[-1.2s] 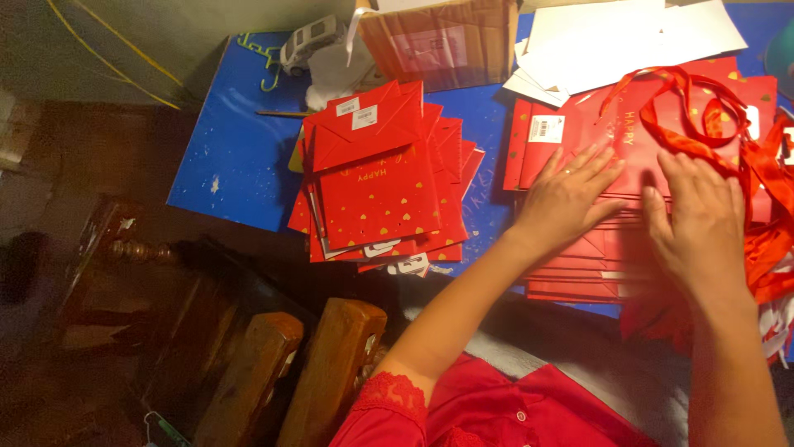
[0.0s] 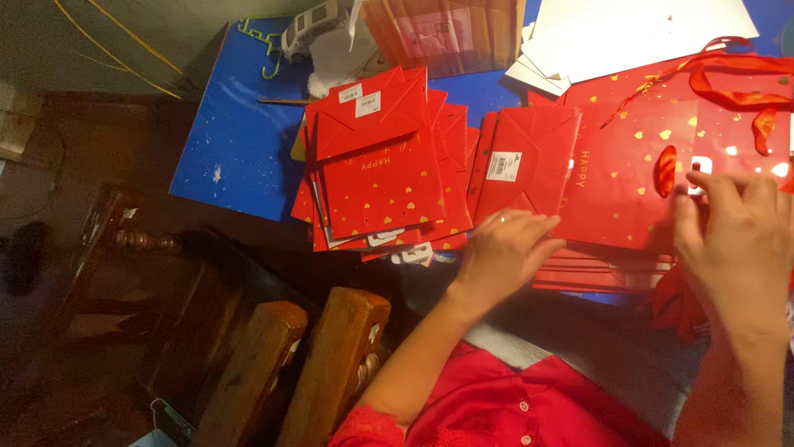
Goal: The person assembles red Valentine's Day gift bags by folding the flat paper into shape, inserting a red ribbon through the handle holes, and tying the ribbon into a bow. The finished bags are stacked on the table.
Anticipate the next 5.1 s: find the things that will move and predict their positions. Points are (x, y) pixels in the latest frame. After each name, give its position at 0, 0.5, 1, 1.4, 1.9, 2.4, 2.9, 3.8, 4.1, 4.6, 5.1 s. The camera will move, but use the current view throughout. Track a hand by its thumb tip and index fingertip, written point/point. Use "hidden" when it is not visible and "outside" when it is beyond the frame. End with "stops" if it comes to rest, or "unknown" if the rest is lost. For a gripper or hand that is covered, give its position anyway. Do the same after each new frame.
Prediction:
red gift bag with gold hearts: (588, 174) (584, 178) (591, 201) (591, 204) (590, 204) (590, 203) (588, 232) stops
small round sticker backing: hidden hidden hidden hidden hidden hidden hidden (714, 363) (765, 385) outside outside
left hand: (558, 245)/(552, 219) (605, 235)/(583, 181) (581, 248)/(565, 190) (572, 233)/(559, 187) (569, 226)/(557, 185) (571, 228)/(559, 189) (572, 219)/(579, 227) (698, 365)/(712, 340) (758, 405)/outside (738, 379)/(782, 352) (730, 384)/(775, 359)
right hand: (684, 203)/(695, 192) (673, 215)/(700, 192) (610, 197)/(610, 187) (591, 196)/(591, 192) (583, 213)/(590, 202) (584, 198)/(593, 198) (608, 224)/(630, 227) (713, 371)/(726, 375) outside outside outside

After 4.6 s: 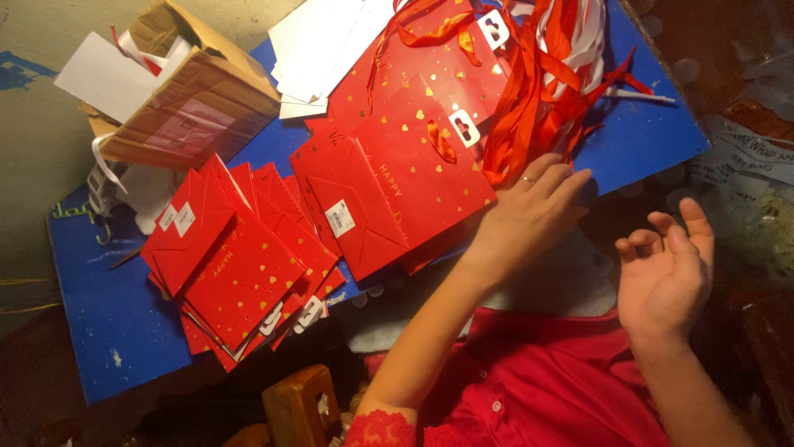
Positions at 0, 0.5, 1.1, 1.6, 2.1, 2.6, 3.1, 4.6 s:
red gift bag with gold hearts: (396, 189) (396, 189) (396, 189) (396, 189) (396, 189) (396, 189) (396, 189) (370, 164)
small round sticker backing: (667, 188) (737, 172) (776, 153) hidden hidden hidden hidden hidden
left hand: (581, 213)/(586, 173) (581, 220)/(586, 181) (577, 215)/(586, 180) (577, 214)/(586, 182) (575, 210)/(584, 182) (573, 213)/(585, 183) (575, 215)/(584, 181) (429, 131)/(418, 133)
right hand: (678, 230)/(690, 203) (673, 197)/(746, 182) (681, 194)/(772, 169) (688, 179)/(769, 159) (687, 165)/(762, 148) (670, 192)/(667, 193) (666, 173)/(667, 181) (436, 121)/(433, 100)

